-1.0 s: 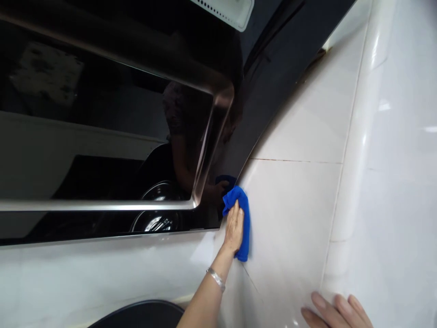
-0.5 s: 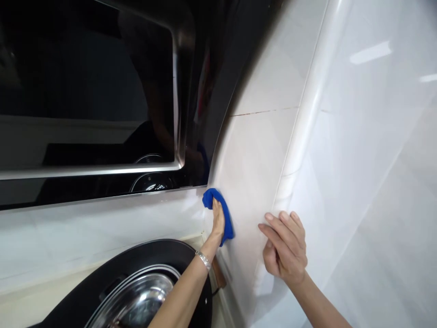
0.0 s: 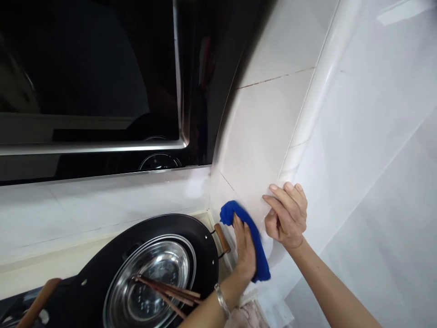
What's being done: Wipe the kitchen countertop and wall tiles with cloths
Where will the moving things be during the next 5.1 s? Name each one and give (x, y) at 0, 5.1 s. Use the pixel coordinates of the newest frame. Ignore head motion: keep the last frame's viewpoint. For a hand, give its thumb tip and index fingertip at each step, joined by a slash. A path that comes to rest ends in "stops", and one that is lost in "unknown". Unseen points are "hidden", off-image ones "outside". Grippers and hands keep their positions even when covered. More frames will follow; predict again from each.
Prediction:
bunch of wooden chopsticks: (167, 293) (157, 306)
stainless steel bowl: (151, 285) (141, 296)
left hand: (246, 225)/(235, 216) (183, 296)/(182, 296)
right hand: (276, 211)/(264, 198) (192, 256)/(198, 254)

